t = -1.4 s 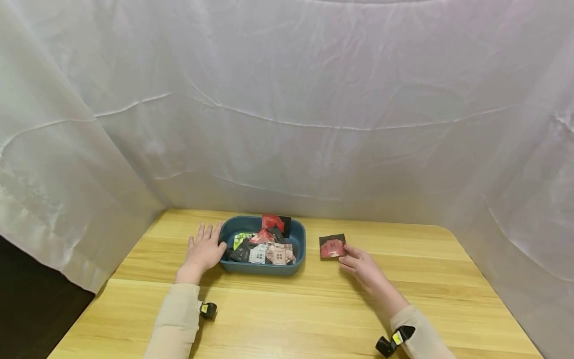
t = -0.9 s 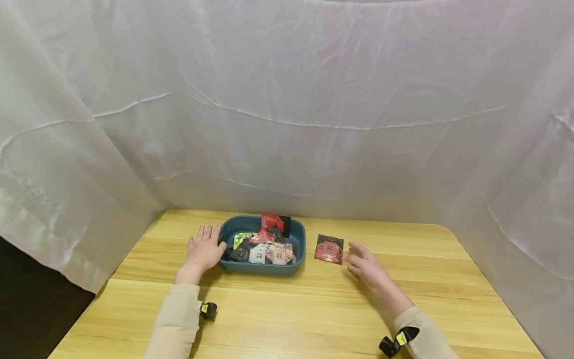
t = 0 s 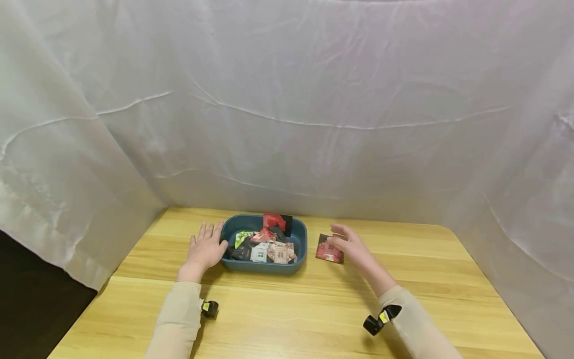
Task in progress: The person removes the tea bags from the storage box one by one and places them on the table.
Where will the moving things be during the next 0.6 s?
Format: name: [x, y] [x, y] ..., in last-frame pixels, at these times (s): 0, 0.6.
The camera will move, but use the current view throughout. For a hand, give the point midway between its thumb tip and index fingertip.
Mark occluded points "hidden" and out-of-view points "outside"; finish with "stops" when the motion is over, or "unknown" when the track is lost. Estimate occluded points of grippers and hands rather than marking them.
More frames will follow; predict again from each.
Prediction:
right hand: [331, 232] [302, 221]

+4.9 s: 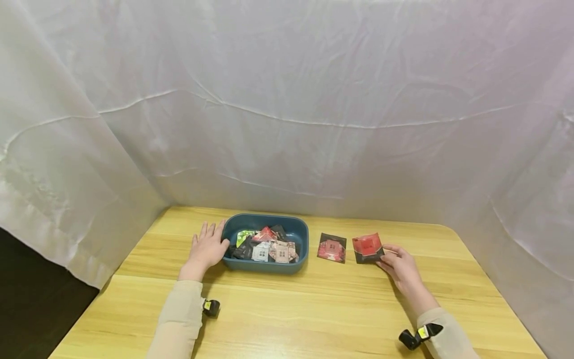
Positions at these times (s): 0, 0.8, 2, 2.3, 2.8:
right hand: [384, 252] [391, 252] [339, 227] [319, 225] [288, 227]

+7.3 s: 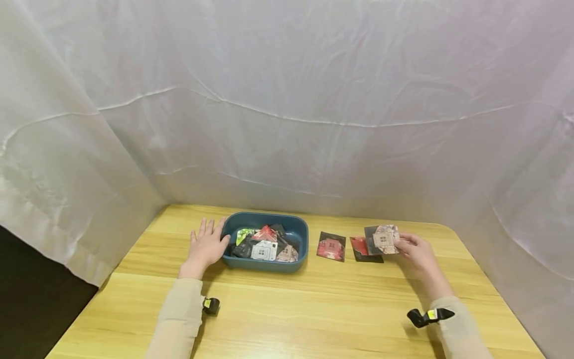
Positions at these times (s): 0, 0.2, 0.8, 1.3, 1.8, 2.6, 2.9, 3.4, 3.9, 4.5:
beige and black tea bag: [382, 239] [392, 245] [402, 252] stops
right hand: [397, 238] [406, 243] [418, 249] [422, 249] [415, 240] [370, 228] [352, 226] [324, 225] [297, 228] [283, 232]

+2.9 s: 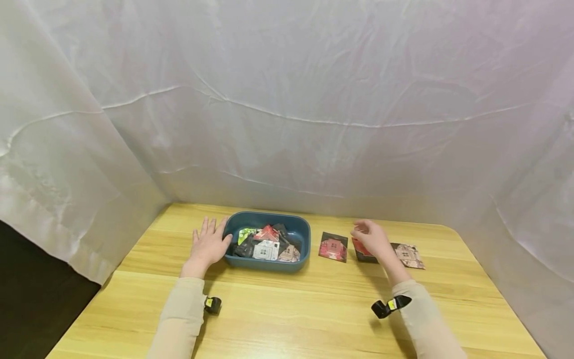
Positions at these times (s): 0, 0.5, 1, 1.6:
right hand: [354, 226] [326, 225] [299, 229] [284, 232]

